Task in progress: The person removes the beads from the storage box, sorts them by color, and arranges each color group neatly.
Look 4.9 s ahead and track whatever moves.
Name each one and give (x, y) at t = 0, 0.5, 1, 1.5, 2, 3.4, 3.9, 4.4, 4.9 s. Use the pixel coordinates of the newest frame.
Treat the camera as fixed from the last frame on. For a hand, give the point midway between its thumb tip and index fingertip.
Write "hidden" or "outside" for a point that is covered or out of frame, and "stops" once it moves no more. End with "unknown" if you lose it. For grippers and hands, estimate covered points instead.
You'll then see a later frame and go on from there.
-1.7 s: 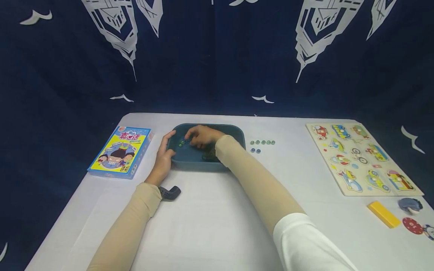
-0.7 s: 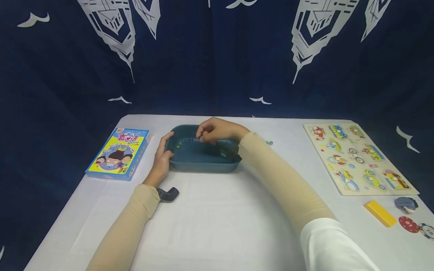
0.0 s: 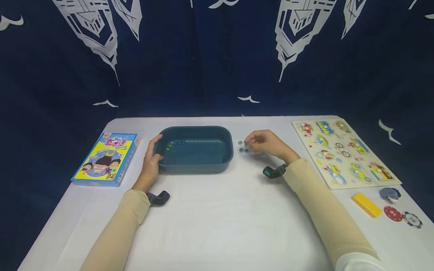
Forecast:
blue glass bead: hidden hidden hidden hidden hidden (187, 144) (212, 133) (255, 141) (257, 149)
right hand: (252, 144) (257, 149) (256, 150) (249, 137) (210, 130) (194, 146) (217, 134) (261, 140) (262, 150)

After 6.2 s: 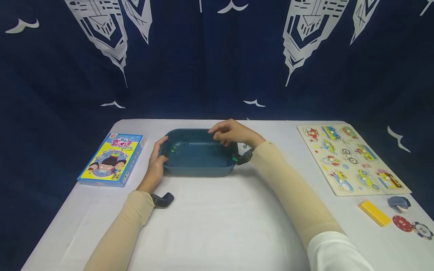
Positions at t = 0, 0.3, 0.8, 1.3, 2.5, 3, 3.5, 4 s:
blue glass bead: hidden hidden (184, 143) (190, 146) (269, 152) stops
right hand: (217, 136) (200, 142) (192, 148) (196, 147) (273, 152) (273, 155) (270, 144) (219, 139)

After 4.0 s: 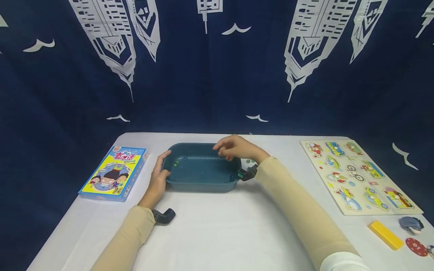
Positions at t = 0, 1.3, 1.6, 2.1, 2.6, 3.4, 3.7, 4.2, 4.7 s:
blue glass bead: hidden (189, 162) (202, 157) (258, 157) (279, 167) stops
right hand: (222, 152) (195, 165) (207, 158) (265, 160) (285, 166) (282, 168) (280, 162) (244, 148) (199, 152)

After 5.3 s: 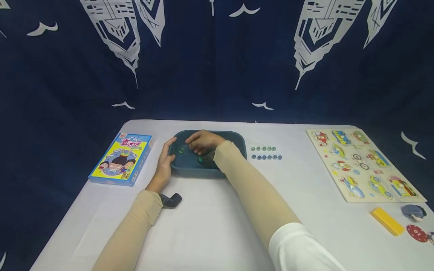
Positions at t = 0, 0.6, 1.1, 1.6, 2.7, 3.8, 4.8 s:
green glass bead: (183, 149) (185, 149) (196, 135) (253, 123) (280, 148) hidden hidden
right hand: (192, 145) (190, 151) (202, 135) (258, 126) (287, 149) (253, 138) (239, 161)

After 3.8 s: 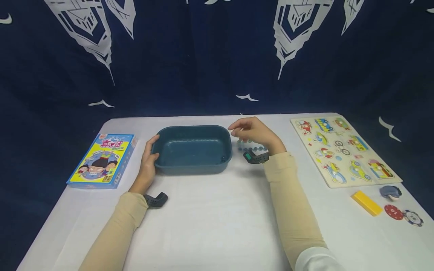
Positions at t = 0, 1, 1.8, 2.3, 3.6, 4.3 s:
blue glass bead: (223, 158) hidden (220, 157) (219, 156) (276, 138) (271, 148)
right hand: (237, 132) (224, 155) (228, 157) (227, 155) (281, 139) (277, 149)

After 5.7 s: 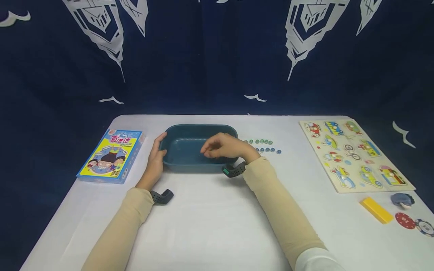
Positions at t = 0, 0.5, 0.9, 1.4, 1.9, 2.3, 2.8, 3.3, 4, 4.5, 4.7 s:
green glass bead: hidden hidden (204, 162) (207, 152) (261, 128) (282, 133) (276, 141) stops
right hand: (210, 155) (209, 164) (210, 166) (213, 154) (266, 129) (287, 133) (282, 141) (278, 129) (231, 141) (220, 160) (221, 163)

